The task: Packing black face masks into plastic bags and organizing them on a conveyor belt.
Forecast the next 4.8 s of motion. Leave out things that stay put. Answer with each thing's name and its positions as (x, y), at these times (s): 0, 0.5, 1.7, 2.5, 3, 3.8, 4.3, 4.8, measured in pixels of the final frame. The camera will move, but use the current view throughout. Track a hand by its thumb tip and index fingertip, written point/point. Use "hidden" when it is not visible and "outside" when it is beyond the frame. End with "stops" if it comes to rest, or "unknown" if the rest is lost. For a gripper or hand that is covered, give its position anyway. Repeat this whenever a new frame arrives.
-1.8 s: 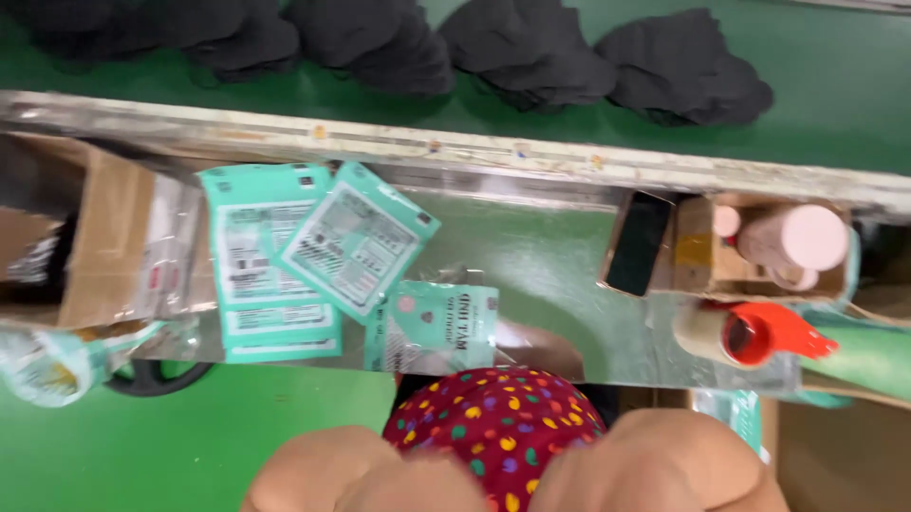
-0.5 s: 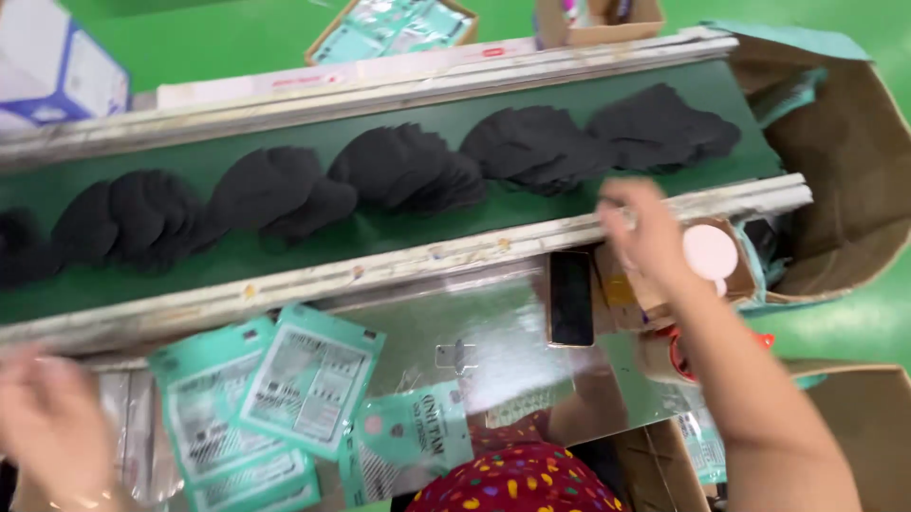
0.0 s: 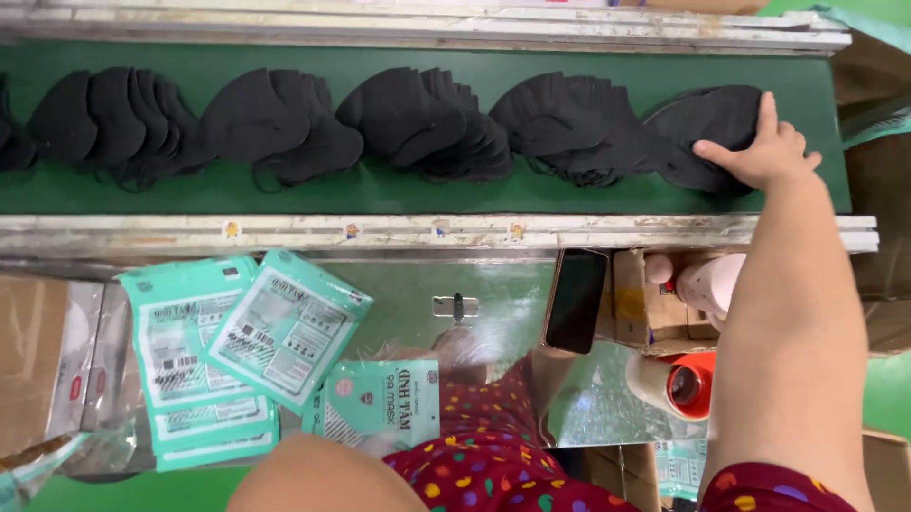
stack of black face masks: (707, 138) (815, 164) (462, 415) (481, 400) (422, 503) (412, 506) (904, 212) hidden
stack of black face masks: (572, 128) (572, 128) (572, 128) (572, 128) (572, 128) (572, 128) (572, 128) (545, 242)
teal plastic mask bag: (288, 330) (288, 330) (311, 325) (385, 376) (430, 427) (433, 402) (870, 153) hidden
right hand: (698, 142)/(778, 82) (782, 176)/(864, 132) (481, 375)/(473, 356) (462, 379)/(460, 360) (451, 429)/(442, 412) (474, 385)/(479, 380) (643, 139)/(687, 110) (570, 290)/(617, 224)

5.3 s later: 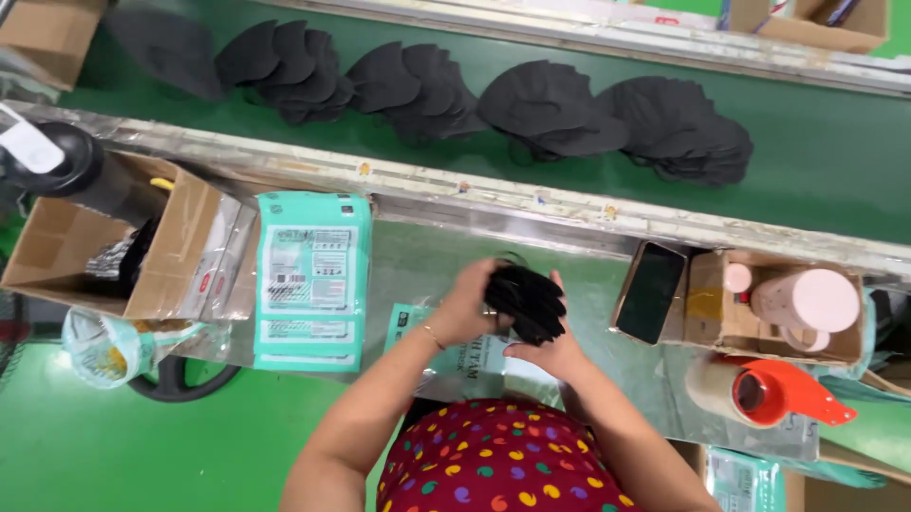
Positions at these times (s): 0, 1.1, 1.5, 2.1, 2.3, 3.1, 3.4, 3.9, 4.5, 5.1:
stack of black face masks: (525, 302) (557, 281) (543, 296) (492, 349) (506, 354) outside outside outside hidden hidden
stack of black face masks: (679, 128) (679, 128) (679, 128) (679, 128) (679, 128) (679, 128) (671, 125) (560, 273) (519, 301) (542, 294)
teal plastic mask bag: (313, 259) (442, 275) (486, 319) (500, 350) (514, 351) outside outside outside outside hidden
left hand: (504, 314)/(502, 260) (471, 300)/(485, 292) (494, 270)/(489, 267) (525, 312)/(513, 306) (527, 315)/(515, 312) (480, 295)/(483, 279) (477, 305)/(480, 291) (521, 274)/(532, 255) (487, 291)/(491, 232) (331, 235)/(319, 225)
right hand: (505, 348)/(510, 295) (534, 301)/(538, 295) (541, 313)/(535, 299) (533, 328)/(534, 301) (526, 323)/(523, 316) (742, 138)/(773, 121) (684, 146)/(755, 97) (597, 317)/(636, 249) (521, 301)/(533, 271) (545, 315)/(541, 294)

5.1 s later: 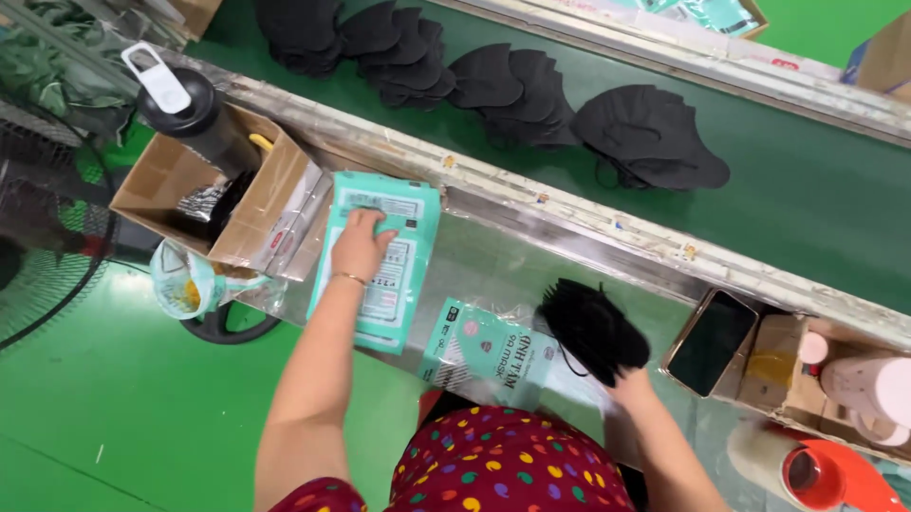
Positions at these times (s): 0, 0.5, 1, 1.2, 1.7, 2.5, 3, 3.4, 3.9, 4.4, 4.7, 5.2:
stack of black face masks: (594, 330) (610, 325) (598, 333) (553, 376) (555, 377) outside outside stops
stack of black face masks: (648, 137) (648, 137) (648, 137) (648, 137) (648, 137) (648, 137) (792, 247) (622, 332) (597, 356) (599, 343) (601, 340) (597, 334)
teal plastic mask bag: (373, 270) (519, 270) (540, 350) (546, 374) (566, 378) outside outside stops
left hand: (395, 231)/(385, 219) (522, 321)/(534, 313) (542, 294)/(540, 288) (563, 324)/(562, 320) (577, 340)/(572, 331) (710, 247)/(722, 209) (764, 269)/(791, 258) (589, 374)/(598, 290) (557, 363)/(580, 298) (413, 212)/(414, 204) (406, 214)/(400, 199) (422, 219)/(419, 214)
right hand: (589, 350)/(587, 328) (578, 347)/(575, 331) (585, 354)/(584, 333) (556, 377)/(550, 357) (582, 355)/(594, 325) (793, 367)/(778, 345) (764, 396)/(847, 407) (602, 367)/(643, 322) (567, 382)/(599, 336) (595, 367)/(600, 336) (599, 362)/(601, 343) (597, 358)/(605, 334)

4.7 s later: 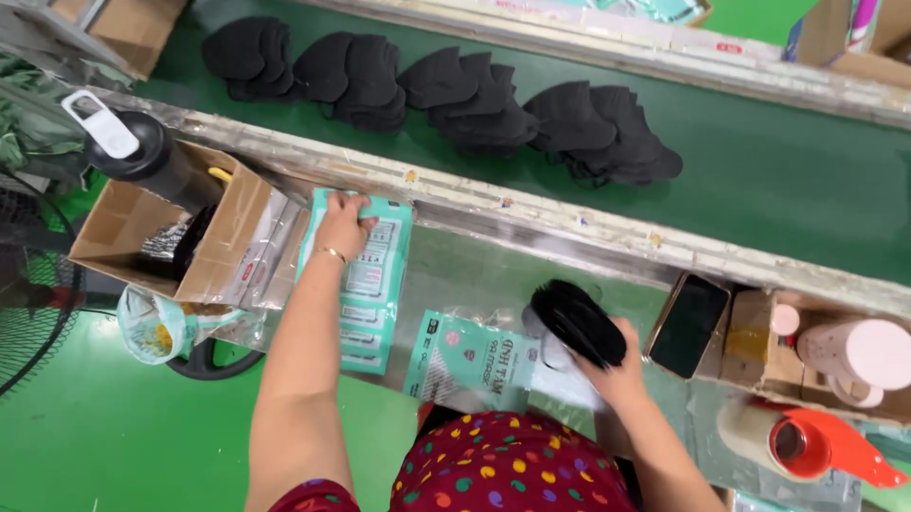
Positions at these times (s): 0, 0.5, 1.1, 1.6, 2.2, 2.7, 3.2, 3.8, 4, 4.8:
stack of black face masks: (578, 323) (568, 320) (575, 306) (560, 327) (534, 360) (566, 366) (768, 262) outside stops
stack of black face masks: (601, 132) (601, 132) (601, 132) (601, 132) (601, 132) (601, 132) (601, 132) (745, 312) (630, 317) (582, 340)
teal plastic mask bag: (356, 249) (360, 247) (503, 329) (510, 334) (546, 351) (573, 365) (779, 260) outside stops
left hand: (373, 222)/(366, 207) (388, 225)/(385, 220) (523, 317)/(531, 292) (538, 293)/(534, 293) (556, 309)/(550, 302) (578, 322)/(580, 316) (671, 218)/(676, 186) (693, 295)/(745, 292) (598, 330)/(619, 257) (365, 227)/(361, 221)
right hand: (580, 345)/(580, 326) (579, 341)/(584, 316) (543, 333)/(546, 313) (541, 353)/(539, 325) (563, 341)/(570, 317) (579, 330)/(578, 323) (771, 320)/(755, 308) (738, 345)/(802, 319) (616, 345)/(661, 296) (585, 348)/(591, 322)

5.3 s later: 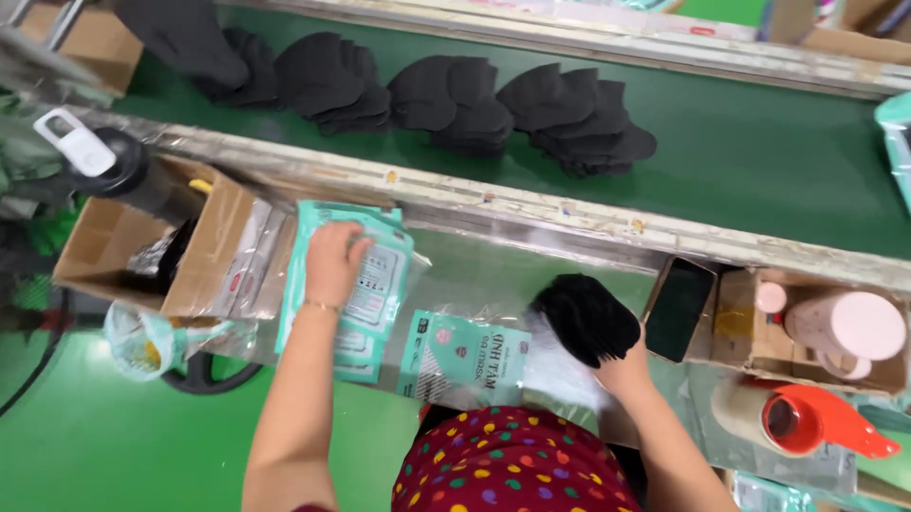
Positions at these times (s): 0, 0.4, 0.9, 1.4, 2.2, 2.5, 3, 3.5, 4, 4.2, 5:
stack of black face masks: (587, 320) (582, 306) (524, 349) (539, 355) (569, 329) (803, 227) outside stops
stack of black face masks: (576, 117) (576, 117) (576, 117) (576, 117) (576, 117) (576, 121) (628, 324) (549, 343) (587, 312) (574, 316) (554, 318)
teal plastic mask bag: (364, 273) (477, 304) (509, 354) (542, 351) (573, 329) (783, 227) outside stops
teal plastic mask bag: hidden (347, 261) (347, 261) (347, 261) (347, 261) (347, 261) (347, 261) (347, 261) (349, 263) (363, 263) (506, 328)
left hand: (374, 245)/(366, 240) (502, 330)/(518, 322) (534, 298)/(535, 298) (553, 321)/(548, 313) (569, 300)/(559, 293) (595, 181)/(578, 121) (574, 328)/(611, 299) (518, 323)/(529, 293) (365, 225)/(353, 217) (386, 242)/(383, 235) (518, 291)/(515, 290)
right hand: (573, 344)/(572, 320) (551, 320)/(558, 295) (535, 354)/(533, 341) (558, 329)/(558, 320) (591, 322)/(600, 327) (740, 298)/(726, 278) (603, 331)/(621, 285) (545, 343)/(556, 306) (561, 326)/(576, 303) (554, 343)/(562, 315) (538, 346)/(532, 320)

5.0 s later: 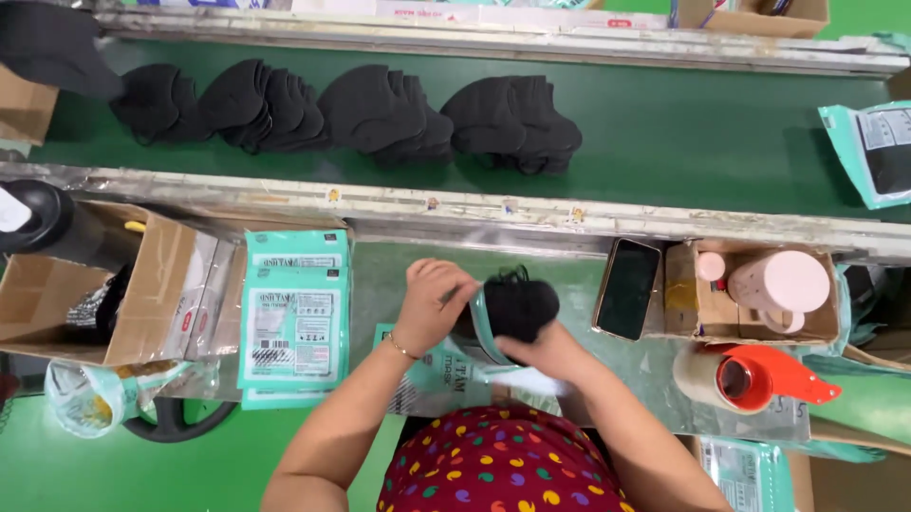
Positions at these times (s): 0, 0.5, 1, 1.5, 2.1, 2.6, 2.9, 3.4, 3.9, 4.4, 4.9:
stack of black face masks: (512, 310) (483, 321) (494, 346) (747, 158) (767, 132) stops
stack of black face masks: (511, 122) (511, 122) (511, 122) (500, 122) (513, 289) (517, 336) (522, 299) (532, 287) (546, 289) (512, 321) (463, 335)
teal plastic mask bag: (463, 327) (471, 315) (498, 345) (742, 146) (766, 127) stops
teal plastic mask bag: (293, 330) (293, 330) (293, 330) (293, 330) (293, 330) (293, 330) (292, 333) (416, 260) (442, 269) (459, 352) (470, 331)
left hand: (474, 288)/(470, 288) (487, 284)/(482, 281) (503, 308)/(501, 305) (536, 164)/(518, 117) (503, 322)/(496, 247) (423, 299)/(434, 281) (316, 279)/(301, 277) (452, 320)/(460, 308) (474, 325)/(477, 320) (474, 295)/(468, 292) (478, 278)/(470, 283)
right hand: (502, 340)/(494, 315) (518, 336)/(516, 318) (521, 320)/(528, 317) (631, 275)/(620, 262) (512, 332)/(540, 259) (517, 319)/(516, 283) (514, 318)/(511, 287) (511, 320)/(512, 298) (523, 318)/(525, 310) (502, 343)/(501, 314) (504, 349)/(505, 335)

